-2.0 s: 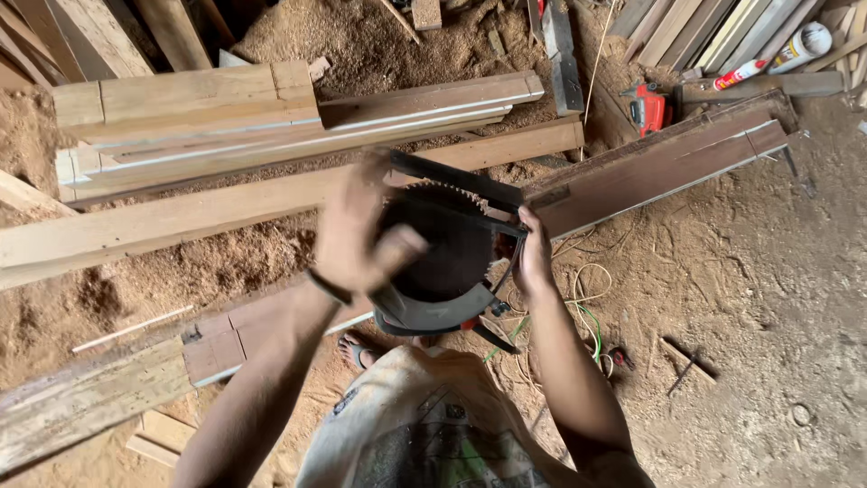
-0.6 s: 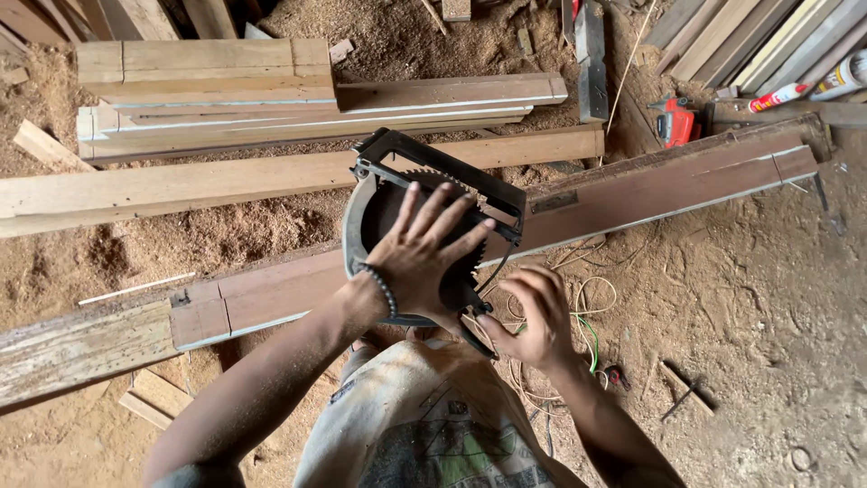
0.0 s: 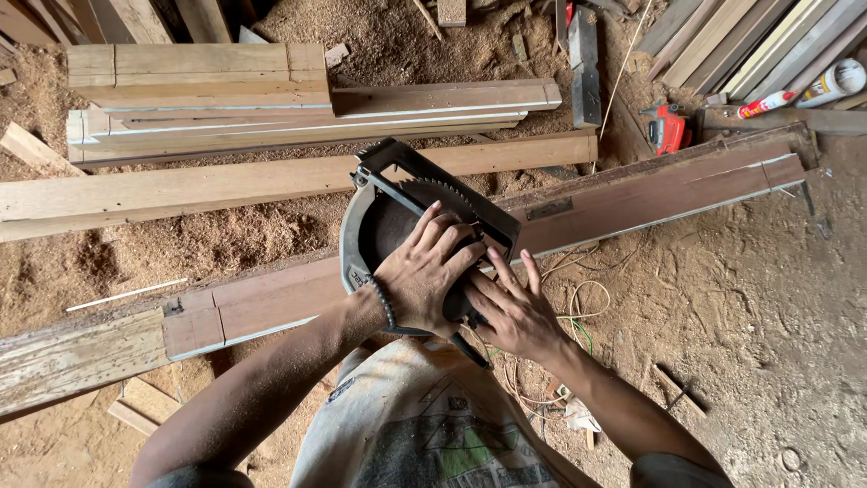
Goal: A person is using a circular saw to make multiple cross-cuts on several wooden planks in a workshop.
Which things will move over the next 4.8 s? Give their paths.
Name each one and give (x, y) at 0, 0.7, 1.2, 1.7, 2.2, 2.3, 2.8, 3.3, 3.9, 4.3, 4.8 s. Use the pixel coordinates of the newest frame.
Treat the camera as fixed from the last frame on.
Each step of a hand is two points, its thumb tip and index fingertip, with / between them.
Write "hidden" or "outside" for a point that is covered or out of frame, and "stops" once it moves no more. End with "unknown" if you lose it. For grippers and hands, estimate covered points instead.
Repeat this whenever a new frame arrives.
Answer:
left hand: (451, 335)/(486, 256) (452, 335)/(495, 264) (454, 333)/(496, 267) (456, 333)/(494, 265) (457, 334)/(470, 274) (463, 325)/(470, 271) (459, 335)/(483, 260) (465, 335)/(483, 261) (470, 324)/(482, 261) (473, 322)/(483, 260) (478, 317)/(486, 259)
right hand: (475, 328)/(464, 298) (474, 324)/(462, 302) (469, 328)/(462, 302) (469, 326)/(459, 301) (468, 327)/(457, 302) (470, 328)/(457, 303) (471, 339)/(477, 325) (483, 332)/(468, 337) (474, 333)/(474, 340) (483, 325)/(480, 348) (402, 332)/(405, 341)

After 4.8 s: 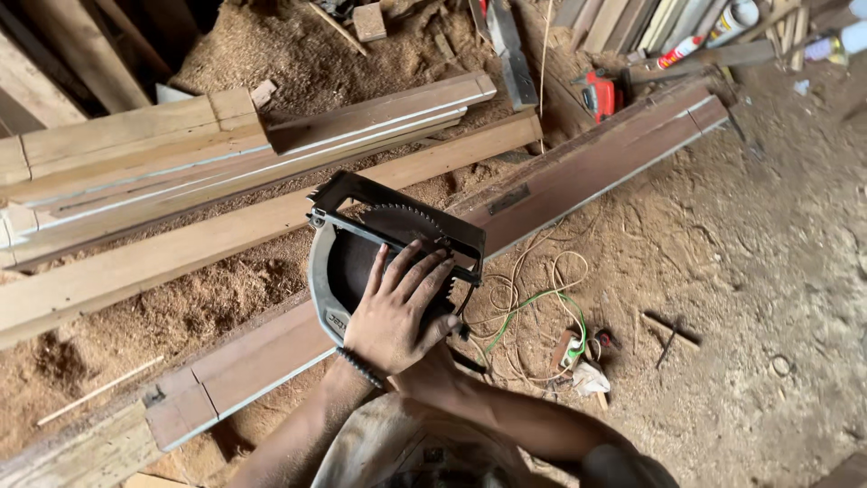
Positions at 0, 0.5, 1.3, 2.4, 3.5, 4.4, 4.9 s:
red and grey circular saw: (390, 264) (442, 240) (723, 206) (767, 113) (761, 107) (754, 113) (753, 115)
long reddish plank with a white edge stripe: (490, 228) (490, 228) (476, 239) (549, 157) (541, 152) (565, 130) (569, 127)
left hand: (459, 327)/(453, 268) (344, 321)/(324, 289) (497, 268)/(501, 210) (583, 186)/(561, 149) (679, 154)/(647, 107) stops
right hand: (391, 357)/(396, 366) (416, 317)/(406, 288) (716, 251)/(712, 250) (819, 142)/(788, 125) (860, 78)/(802, 105) (849, 88)/(799, 112) (845, 93)/(804, 114)

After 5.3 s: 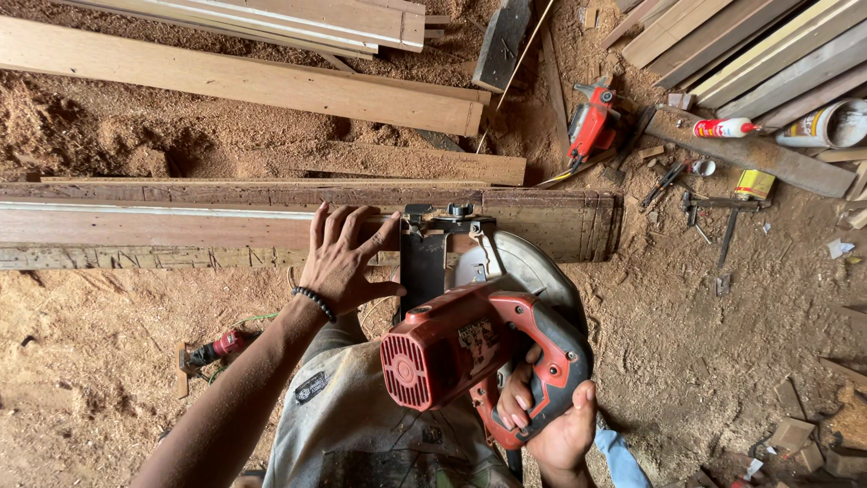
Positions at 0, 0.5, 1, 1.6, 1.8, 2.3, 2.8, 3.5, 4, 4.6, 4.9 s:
red and grey circular saw: (488, 329) (486, 326) (491, 319) (492, 306) (495, 299) (496, 266) (494, 217) (501, 235) (486, 333) (555, 432) (549, 428)
long reddish plank with a white edge stripe: (68, 225) (61, 221) (58, 218) (54, 211) (53, 206) (56, 197) (28, 213) (15, 246) outside (34, 268) (30, 290)
left hand: (406, 302)/(399, 222) (407, 297)/(399, 223) (409, 290)/(398, 226) (408, 275)/(398, 224) (410, 267)/(394, 217) (407, 239)/(395, 227) (395, 218)/(382, 226) (379, 221)/(370, 220) (374, 222)/(346, 239) (309, 288)/(341, 252) (314, 294)/(340, 276)
right hand: (589, 395)/(533, 374) (586, 389)/(531, 367) (594, 382)/(535, 361) (598, 367)/(538, 345) (599, 359)/(537, 339) (607, 324)/(538, 307) (622, 245)/(543, 281) (601, 252)/(541, 269) (529, 394)/(524, 360) outside/(572, 467) outside/(566, 453)

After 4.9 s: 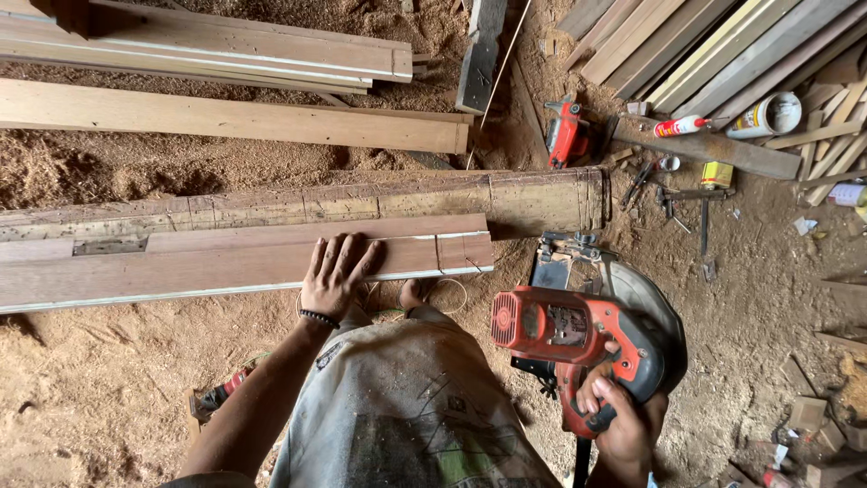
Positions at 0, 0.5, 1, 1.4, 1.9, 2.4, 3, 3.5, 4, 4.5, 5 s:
red and grey circular saw: (589, 336) (608, 328) (537, 333) (491, 354) (463, 358) (531, 315) (605, 311) (603, 318) (553, 269) (551, 261) (551, 252)
long reddish plank with a white edge stripe: (108, 271) (80, 252) (16, 223) (24, 242) (51, 223) (103, 209) (163, 205) (169, 206) (176, 188) (181, 180) (163, 181)
left hand: (351, 274)/(376, 251) (359, 245)/(370, 214) (234, 248)/(217, 185) (166, 249)/(147, 212) (168, 273)/(186, 196) (156, 227)/(162, 200) (370, 231)/(349, 195) (372, 227)/(342, 202) (467, 266)/(460, 192) (462, 254)/(459, 188) (466, 252)/(456, 188)
right hand: (604, 389)/(608, 356) (621, 379)/(625, 347) (543, 379)/(548, 357) (486, 401)/(495, 382) (454, 413)/(476, 383) (533, 384)/(547, 347) (635, 379)/(631, 339) (640, 387)/(635, 349) (614, 315)/(592, 291) (665, 298)/(592, 290) (652, 285)/(596, 285)

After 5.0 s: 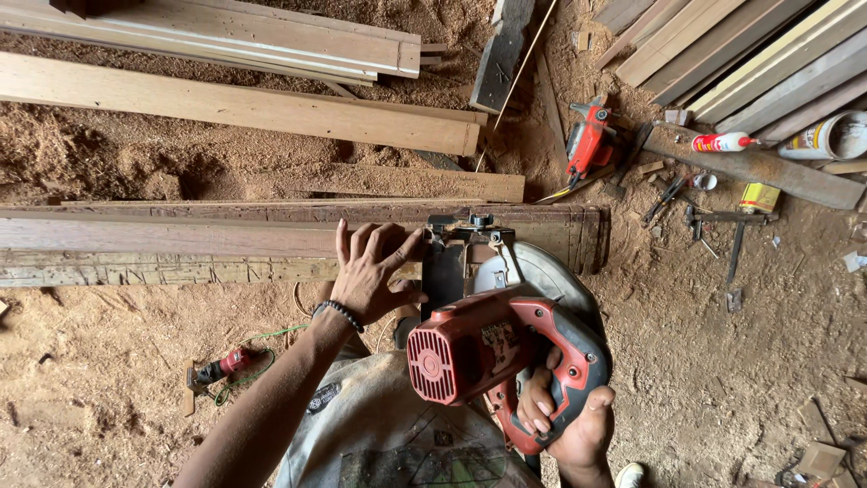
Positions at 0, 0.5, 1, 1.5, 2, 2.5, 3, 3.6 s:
red and grey circular saw: (507, 336) (509, 318) (513, 298) (513, 250) (510, 253) (516, 263) (502, 362) (556, 420)
long reddish plank with a white edge stripe: (81, 236) (80, 228) (86, 223) (81, 241) (90, 249) (84, 262) (65, 264) (100, 291)
left hand: (427, 308)/(422, 239) (429, 292)/(417, 239) (431, 272)/(419, 245) (416, 237)/(406, 241) (416, 229)/(404, 235) (361, 247)/(340, 234) (352, 269)/(336, 240) (338, 302)/(349, 276)
right hand: (606, 402)/(551, 380) (610, 382)/(553, 361) (615, 359)/(557, 338) (633, 279)/(560, 310) (618, 272)/(554, 299) (613, 268)/(554, 286) (554, 406)/(545, 406) (558, 451)/(558, 454)

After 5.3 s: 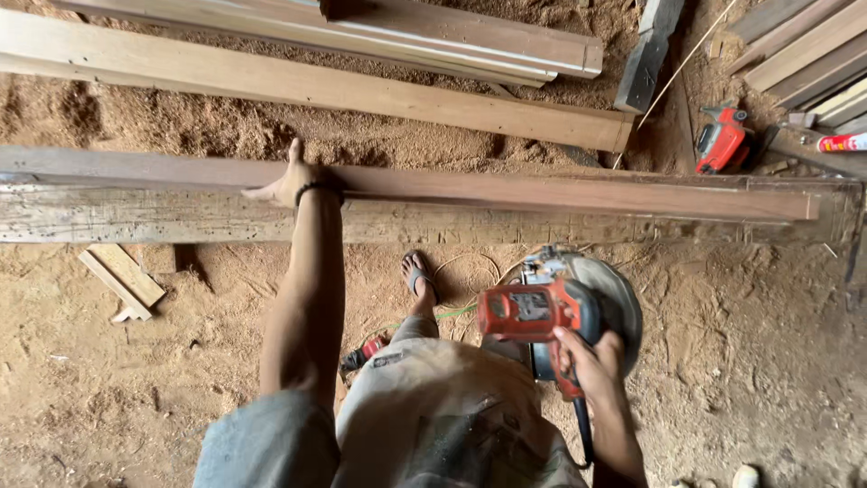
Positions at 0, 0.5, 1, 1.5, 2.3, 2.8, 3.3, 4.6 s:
red and grey circular saw: (559, 319) (553, 363) (603, 409) (628, 421) (735, 367) outside outside (849, 277)
long reddish plank with a white edge stripe: (332, 183) (289, 226) (238, 353) (585, 285) (379, 212) (444, 215) (462, 226) (513, 166)
left hand: (298, 147)/(246, 207) (259, 253)/(281, 237) (122, 458)/(124, 332) (568, 322)/(503, 301) (503, 240)/(485, 196) (628, 243)/(637, 205) (624, 253)/(643, 223) (729, 214)/(685, 211)
right hand: (560, 341)/(560, 362) (550, 381)/(563, 396) (591, 426)/(609, 458) (614, 434)/(631, 470) (742, 419)/(741, 405) outside outside outside

